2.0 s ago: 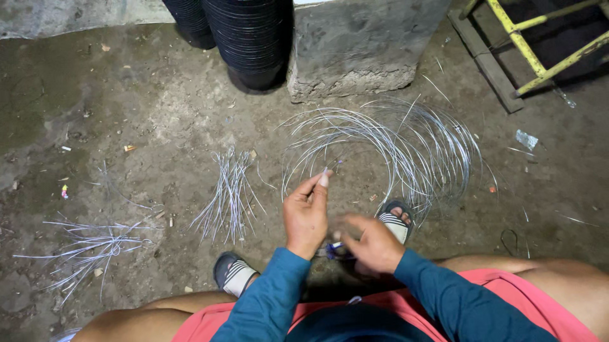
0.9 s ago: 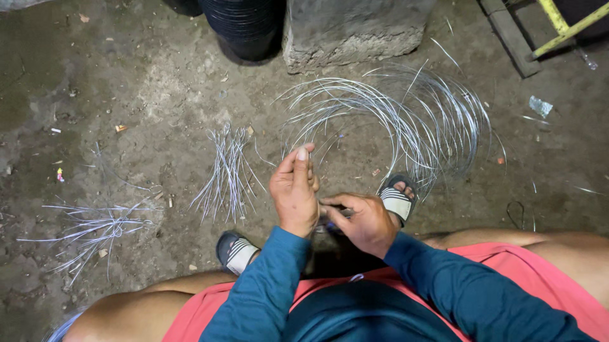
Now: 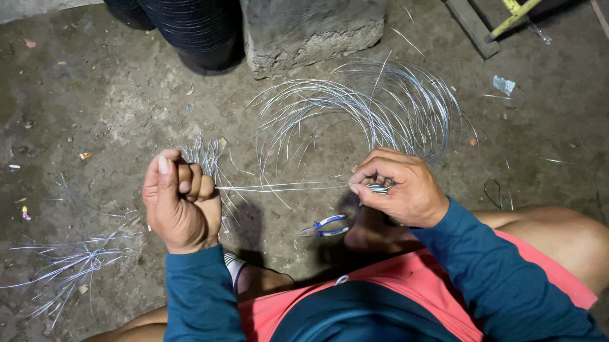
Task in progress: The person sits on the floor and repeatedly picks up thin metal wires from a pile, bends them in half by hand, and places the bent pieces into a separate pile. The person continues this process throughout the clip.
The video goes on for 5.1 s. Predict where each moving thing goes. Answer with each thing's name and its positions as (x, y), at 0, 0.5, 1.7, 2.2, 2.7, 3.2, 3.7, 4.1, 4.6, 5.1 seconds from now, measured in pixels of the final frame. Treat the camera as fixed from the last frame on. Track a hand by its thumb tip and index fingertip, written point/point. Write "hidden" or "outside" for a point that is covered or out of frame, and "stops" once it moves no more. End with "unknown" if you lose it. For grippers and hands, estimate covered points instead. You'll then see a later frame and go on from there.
thin silver wire: (266, 186) (266, 186) (295, 172) (295, 173) (300, 204) (320, 176) (320, 198) (333, 208) (325, 198) (338, 209)
left hand: (159, 164)/(174, 155) (167, 162)/(182, 155) (330, 187)/(330, 184) (322, 185)/(323, 182) (326, 191)/(323, 188) (332, 195)/(331, 206) (335, 194)/(328, 198) (332, 205)/(332, 214) (338, 196)/(333, 198) (337, 208)/(340, 215)
right hand: (355, 190)/(356, 181) (357, 187)/(358, 182) (339, 189)/(340, 189) (341, 186)/(340, 190) (338, 190)/(339, 191) (346, 206)/(342, 194) (350, 193)/(345, 196) (356, 228)/(346, 209) (350, 197)/(346, 201) (352, 214)/(353, 207)

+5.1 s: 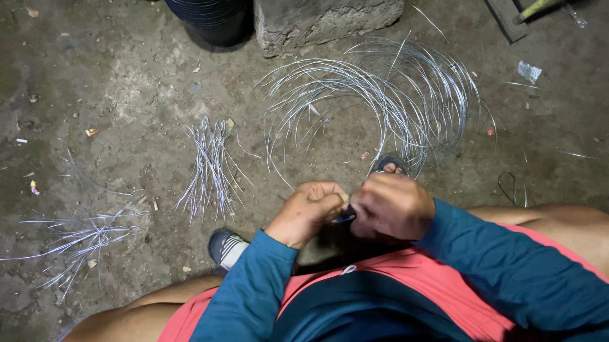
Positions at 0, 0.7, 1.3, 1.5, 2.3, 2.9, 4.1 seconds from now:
thin silver wire: (344, 201) (343, 187) (403, 131) (290, 128) hidden hidden hidden
left hand: (344, 200)/(347, 207) (342, 188)/(342, 183) (327, 189)/(327, 184) (274, 174)/(271, 167) (208, 195)/(185, 181) (270, 188)/(255, 165) (297, 179)/(288, 153)
right hand: (359, 208)/(360, 200) (363, 179)/(369, 188) (449, 91)/(449, 102) (404, 115)/(405, 125) (380, 147)/(383, 131) (377, 124)/(412, 93) (444, 103)/(455, 99)

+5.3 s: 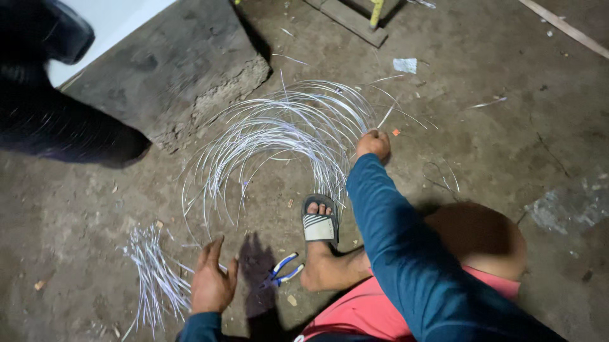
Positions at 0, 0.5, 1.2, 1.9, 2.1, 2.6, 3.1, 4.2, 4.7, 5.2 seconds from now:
thin silver wire: (385, 118) (387, 106) (368, 85) (48, 304) (47, 320) outside outside outside (221, 309) (188, 287)
left hand: (235, 257)/(220, 237) (224, 288)/(201, 260) (237, 290)/(224, 263) outside outside (61, 300)/(76, 278) (160, 253)/(181, 234) (186, 273)/(202, 261) (180, 262)/(195, 247) (120, 239)/(138, 224)
right hand: (375, 131)/(372, 137) (384, 111)/(383, 109) (376, 54)/(369, 60) (241, 256)/(230, 252) (272, 225)/(273, 221) (241, 238)/(241, 227) (241, 280)/(235, 272) (220, 318)/(214, 297) (220, 290)/(224, 275) (212, 281)/(208, 273)

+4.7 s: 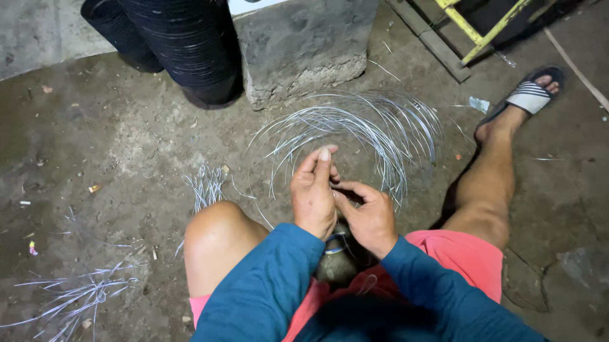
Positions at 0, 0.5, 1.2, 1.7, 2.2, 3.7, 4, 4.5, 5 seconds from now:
thin silver wire: (335, 209) (325, 175) (331, 171) (319, 152) (333, 146) (335, 178) (341, 161) (358, 178) (370, 138)
left hand: (326, 154)/(335, 149) (291, 118)/(302, 114) (303, 112)/(311, 109) (269, 99)/(275, 96) (270, 96)/(279, 93) (381, 171)/(384, 170) (376, 167)/(378, 166) (378, 168)/(375, 168) (379, 169)/(377, 175)
right hand: (336, 195)/(338, 186) (345, 178)/(343, 171) (350, 179)/(351, 174) (383, 177)/(387, 172) (406, 180)/(411, 178) (389, 182)/(385, 180) (395, 175)/(387, 174) (386, 178)/(383, 179) (392, 179)/(392, 164)

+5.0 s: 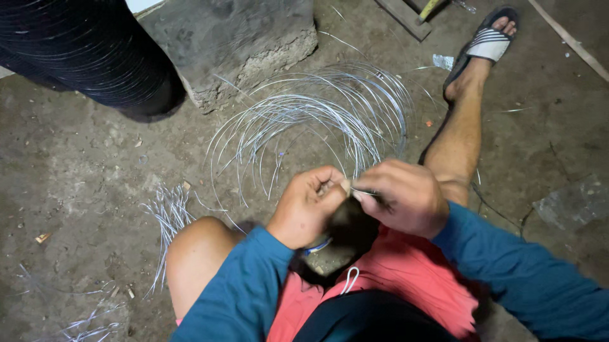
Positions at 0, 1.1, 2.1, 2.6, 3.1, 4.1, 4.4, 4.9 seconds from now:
thin silver wire: (331, 154) (331, 162) (340, 202) (357, 182) (439, 159) (341, 176) (322, 169) (168, 105)
left hand: (349, 188)/(347, 194) (341, 182)/(341, 188) (339, 210)/(340, 218) (350, 190)/(359, 183) (358, 212)/(362, 212) (338, 184)/(344, 176) (314, 172)/(320, 163) (160, 135)/(152, 120)
right hand: (363, 201)/(361, 184) (358, 195)/(353, 180) (364, 228)/(349, 213) (378, 173)/(379, 177) (534, 92)/(532, 113) (353, 161)/(354, 169) (338, 162)/(339, 172) (356, 201)/(350, 176)

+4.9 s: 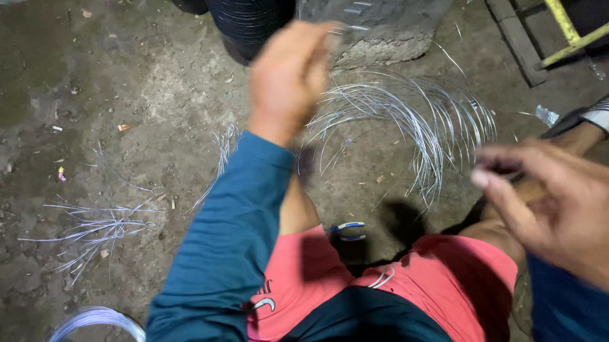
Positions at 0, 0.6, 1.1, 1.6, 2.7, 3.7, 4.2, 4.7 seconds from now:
thin silver wire: hidden hidden hidden hidden (336, 211) (417, 277) (399, 276) (387, 261)
left hand: (321, 53)/(326, 35) (305, 91)/(292, 66) (411, 221)/(412, 204) (445, 269)/(448, 263) (280, 52)/(291, 46) (397, 122)/(403, 128) (407, 119)/(416, 117) (411, 112)/(418, 108)
right hand: (485, 177)/(487, 153) (491, 164)/(490, 162) (435, 196)/(440, 191) (421, 185)/(418, 189) (444, 207)/(448, 204) (470, 187)/(480, 185) (415, 196)/(417, 191) (387, 215)/(382, 198)

